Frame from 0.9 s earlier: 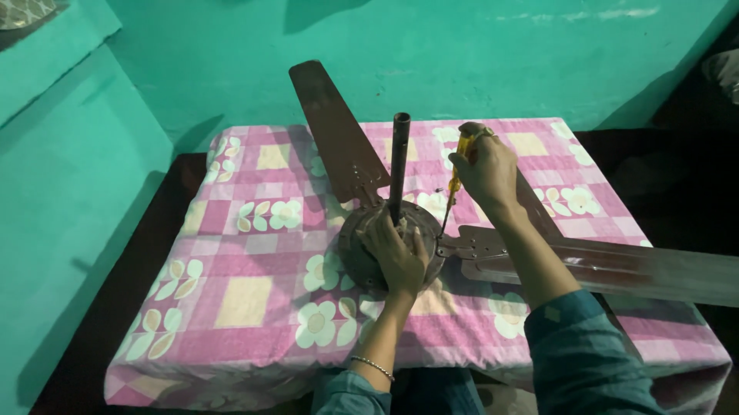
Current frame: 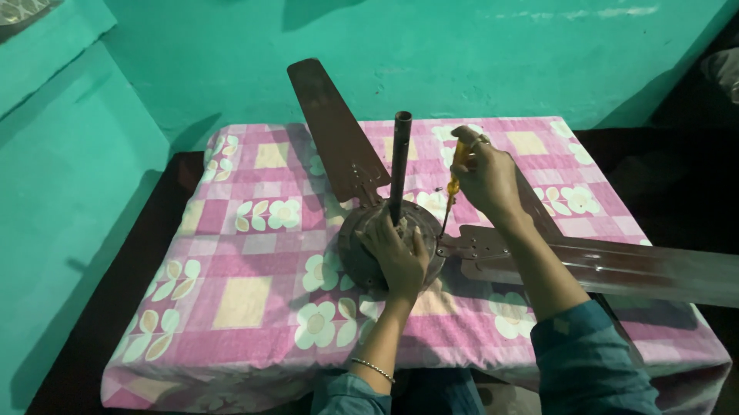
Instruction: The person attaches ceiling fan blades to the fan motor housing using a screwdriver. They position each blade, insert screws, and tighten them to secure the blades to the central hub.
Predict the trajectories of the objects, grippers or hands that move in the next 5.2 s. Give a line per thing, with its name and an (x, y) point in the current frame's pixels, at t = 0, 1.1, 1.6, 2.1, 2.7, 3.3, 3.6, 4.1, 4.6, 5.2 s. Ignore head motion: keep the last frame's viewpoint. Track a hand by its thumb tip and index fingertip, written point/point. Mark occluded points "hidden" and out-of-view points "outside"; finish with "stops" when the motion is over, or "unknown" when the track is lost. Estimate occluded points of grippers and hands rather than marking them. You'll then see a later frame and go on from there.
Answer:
yellow-handled screwdriver: (454, 181) (448, 179) (507, 169) (492, 169) (437, 213) (441, 204) (445, 194) (442, 192) (441, 195) (440, 202)
long glossy brown fan blade: (606, 269) (606, 269) (606, 269) (606, 269) (626, 270) (614, 257) (606, 255) (606, 255) (606, 255) (621, 259)
left hand: (418, 231)/(388, 207) (402, 226)/(384, 212) (438, 235)/(409, 209) (468, 187)/(465, 176) (429, 233)/(425, 222) (431, 222)/(428, 213) (436, 214)/(431, 203) (433, 213)/(428, 201) (432, 216)/(430, 205) (428, 224)/(425, 213)
right hand: (454, 166)/(456, 132) (445, 172)/(448, 134) (528, 164)/(562, 150) (483, 271)/(482, 224) (470, 274)/(456, 244) (469, 245)/(464, 228) (454, 185)/(451, 184) (436, 177)/(439, 176) (446, 244)/(442, 237) (473, 211)/(476, 201)

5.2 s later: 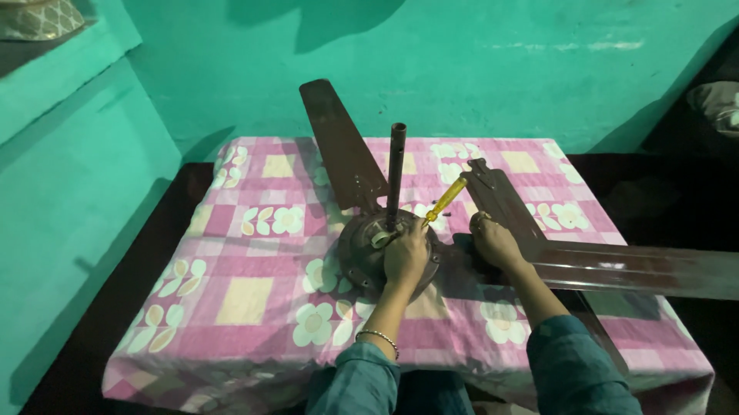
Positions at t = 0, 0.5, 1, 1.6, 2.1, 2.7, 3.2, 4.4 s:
long glossy brown fan blade: (606, 267) (600, 270) (601, 282) (596, 269) (597, 263) (601, 260) (596, 261) (593, 261)
right hand: (467, 219)/(470, 210) (464, 229)/(468, 229) (466, 234)/(469, 233) (463, 227)/(464, 226) (460, 228)/(462, 224) (439, 253)/(433, 250) (437, 255)/(439, 255) (447, 249)/(443, 246)

